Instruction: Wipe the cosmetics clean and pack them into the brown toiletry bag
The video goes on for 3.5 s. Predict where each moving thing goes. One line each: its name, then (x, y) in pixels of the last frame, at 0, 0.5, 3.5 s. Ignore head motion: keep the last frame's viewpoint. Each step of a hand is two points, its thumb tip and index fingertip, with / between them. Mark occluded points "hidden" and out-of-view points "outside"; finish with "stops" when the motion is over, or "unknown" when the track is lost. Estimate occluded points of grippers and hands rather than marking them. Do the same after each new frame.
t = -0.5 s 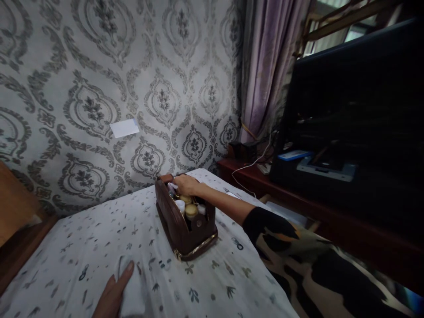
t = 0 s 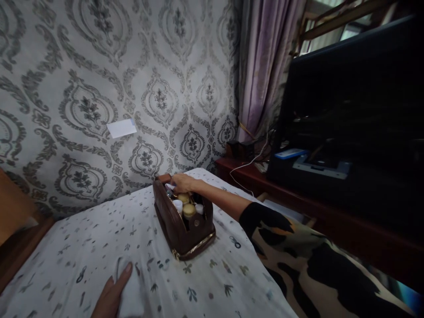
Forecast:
white wipe: (131, 291) hidden outside
right hand: (175, 191)/(172, 190) (181, 178)/(179, 183) (202, 235)/(205, 246)

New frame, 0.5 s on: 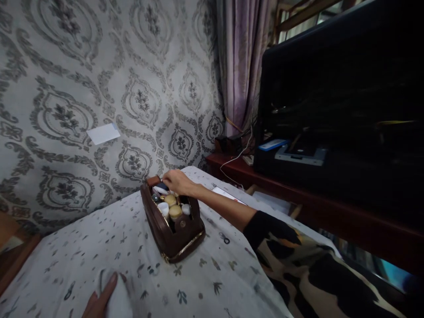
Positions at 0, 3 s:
brown toiletry bag: (172, 221) (171, 212)
right hand: (165, 180)/(164, 185) (189, 235)/(193, 246)

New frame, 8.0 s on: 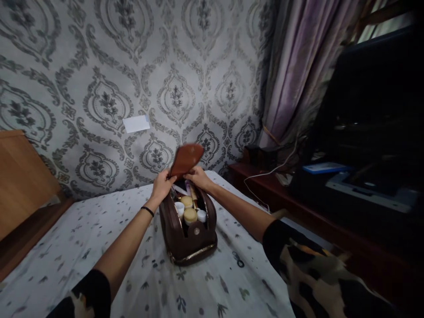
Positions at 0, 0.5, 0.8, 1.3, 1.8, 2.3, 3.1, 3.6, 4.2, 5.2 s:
left hand: (177, 179)/(177, 171) (175, 188)/(177, 178) (174, 200)/(179, 190) (191, 218)/(187, 208) (178, 214)/(183, 206) (198, 229)/(190, 215) (195, 235)/(194, 219) (196, 235)/(193, 218) (161, 175)/(159, 181) (169, 176)/(167, 176)
right hand: (181, 177)/(182, 174) (187, 181)/(185, 179) (191, 185)/(188, 185) (202, 201)/(196, 197) (202, 230)/(194, 218) (200, 232)/(200, 229) (208, 236)/(202, 228) (200, 235)/(200, 224) (199, 233)/(198, 223) (199, 230)/(198, 226)

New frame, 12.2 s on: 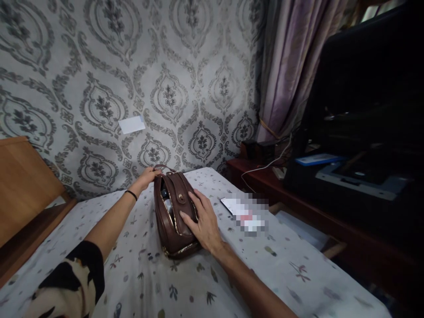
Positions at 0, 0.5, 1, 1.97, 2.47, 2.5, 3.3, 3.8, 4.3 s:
left hand: (164, 172)/(162, 175) (172, 168)/(170, 167) (177, 163)/(176, 165) (180, 166)/(177, 170) (173, 170)/(170, 171) (171, 171)/(168, 172) (160, 174)/(161, 174) stops
right hand: (183, 211)/(187, 192) (184, 210)/(187, 193) (192, 207)/(187, 193) (191, 207)/(185, 195) (189, 210)/(185, 196) (189, 210)/(185, 196) (171, 228)/(182, 199) stops

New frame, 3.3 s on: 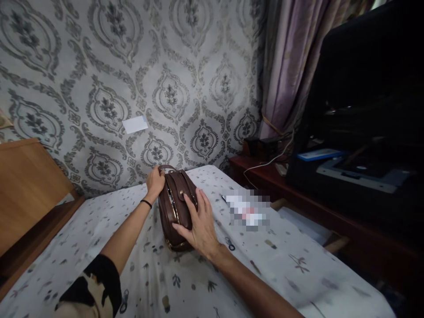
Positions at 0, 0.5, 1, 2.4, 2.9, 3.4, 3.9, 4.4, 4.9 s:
left hand: (163, 171)/(164, 171) (163, 171)/(164, 171) (163, 171)/(164, 173) (171, 171)/(170, 168) (177, 164)/(177, 169) (176, 163)/(177, 168) (179, 165)/(178, 171) (178, 179)/(178, 175) (175, 180)/(185, 181)

